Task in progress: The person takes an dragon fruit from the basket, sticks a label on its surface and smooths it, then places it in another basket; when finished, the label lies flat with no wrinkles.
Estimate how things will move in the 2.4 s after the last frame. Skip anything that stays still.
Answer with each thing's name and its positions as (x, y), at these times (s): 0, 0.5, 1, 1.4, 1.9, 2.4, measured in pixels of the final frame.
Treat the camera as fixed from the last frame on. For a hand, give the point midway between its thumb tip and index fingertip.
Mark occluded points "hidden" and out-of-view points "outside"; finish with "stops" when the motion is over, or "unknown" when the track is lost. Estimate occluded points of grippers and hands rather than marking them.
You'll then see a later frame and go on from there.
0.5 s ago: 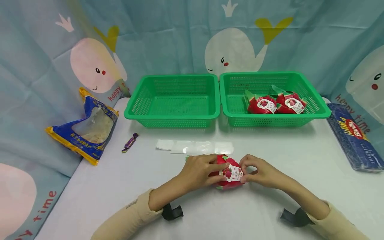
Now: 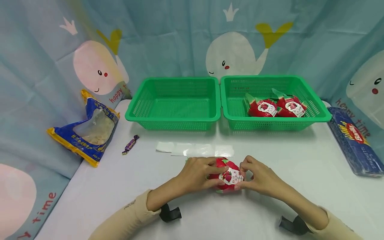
white fruit label sticker: (232, 177) (230, 176) (230, 177) (231, 174) (226, 171) hidden
left hand: (223, 179) (221, 176) (219, 176) (204, 156) (174, 124) unknown
right hand: (237, 187) (238, 185) (239, 186) (233, 163) (210, 168) unknown

